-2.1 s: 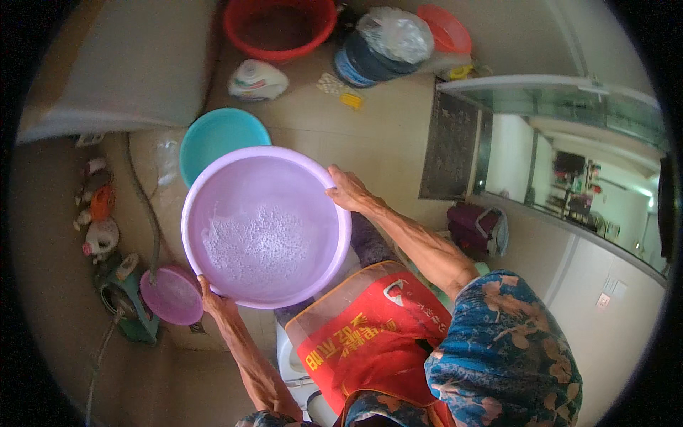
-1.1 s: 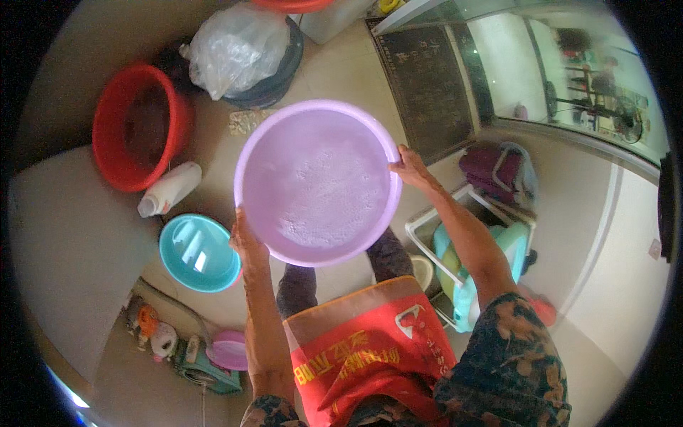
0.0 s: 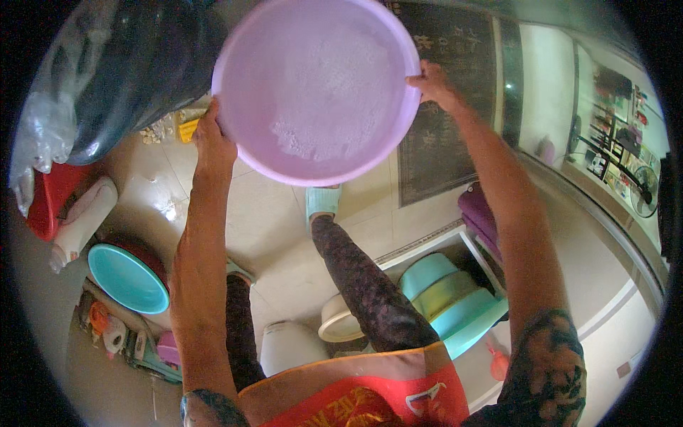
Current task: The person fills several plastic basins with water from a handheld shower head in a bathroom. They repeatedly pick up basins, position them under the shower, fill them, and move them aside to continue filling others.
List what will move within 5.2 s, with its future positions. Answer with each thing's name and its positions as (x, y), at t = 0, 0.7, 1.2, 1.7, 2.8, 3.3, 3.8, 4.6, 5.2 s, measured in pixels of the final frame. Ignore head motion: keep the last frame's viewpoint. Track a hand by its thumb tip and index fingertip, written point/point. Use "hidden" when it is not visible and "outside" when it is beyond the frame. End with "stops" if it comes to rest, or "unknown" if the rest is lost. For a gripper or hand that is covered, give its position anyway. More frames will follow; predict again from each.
turquoise plastic basin: (128, 279) (128, 279) (128, 279) (128, 279) (123, 279) (123, 283) (127, 324) (170, 252) (174, 223)
left hand: (228, 113)/(219, 97) (230, 230)/(235, 217) (193, 340)/(196, 328) (171, 353)/(172, 336) (140, 298)/(139, 303) (141, 301)/(143, 303) (150, 348)/(152, 352) (189, 272)/(191, 275) (165, 289)/(171, 277)
right hand: (406, 80)/(412, 74) (424, 134)/(416, 122) (111, 221)/(103, 200) (83, 192)/(77, 171) (114, 222)/(102, 201) (110, 230)/(101, 218) (121, 279)/(115, 263) (219, 144)/(218, 116) (224, 124)/(214, 100)

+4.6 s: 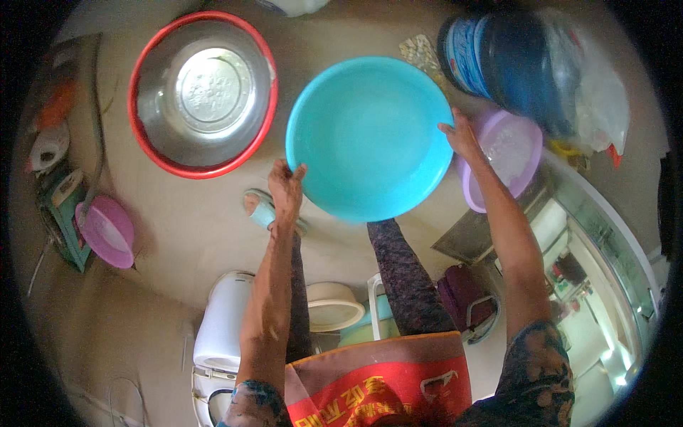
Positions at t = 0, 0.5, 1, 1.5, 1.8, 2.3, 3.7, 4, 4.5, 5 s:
turquoise plastic basin: (369, 140) (366, 123) (307, 175) (307, 175) (307, 175) (307, 175) hidden hidden hidden hidden
steel basin with red rim: (203, 94) (203, 94) (185, 114) (132, 277) (143, 271) (180, 248) (162, 255) stops
gray flexible hose: (99, 155) (99, 155) (99, 155) (99, 155) (99, 155) (80, 131) (99, 123) (106, 123) (102, 123) (93, 127)
left hand: (303, 167)/(296, 171) (235, 156)/(251, 153) (220, 173)/(220, 171) (200, 314)/(189, 309) (196, 305)/(199, 296) (219, 287)/(225, 279) (157, 267)/(172, 257) (135, 261)/(142, 251) (128, 268)/(129, 262) (131, 272)/(129, 267)
right hand: (441, 124)/(451, 111) (446, 117)/(453, 100) (407, 176)/(407, 166) (157, 262)/(177, 236) (82, 268)/(83, 233) (78, 193)/(69, 179) (85, 187)/(78, 189) (89, 187)/(84, 190) (85, 187)/(80, 193) (81, 187)/(76, 195)

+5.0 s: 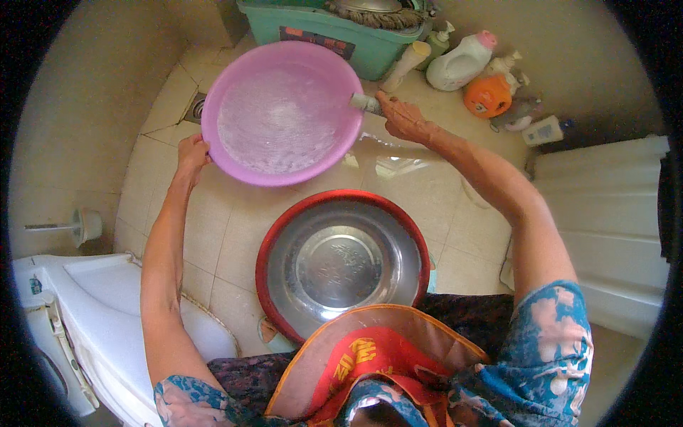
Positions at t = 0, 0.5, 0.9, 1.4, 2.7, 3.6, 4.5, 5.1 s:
left hand: (208, 142)/(213, 138) (222, 153)/(225, 150) (213, 154)/(217, 151) (221, 155)/(224, 152) (226, 152)/(228, 150) (221, 149)/(222, 147) stops
right hand: (393, 118)/(383, 102) (391, 116)/(375, 90) (386, 119)/(360, 94) (392, 117)/(372, 96) (395, 120)/(371, 91) (387, 112)/(378, 97) (396, 116)/(357, 95) (393, 115)/(357, 88)

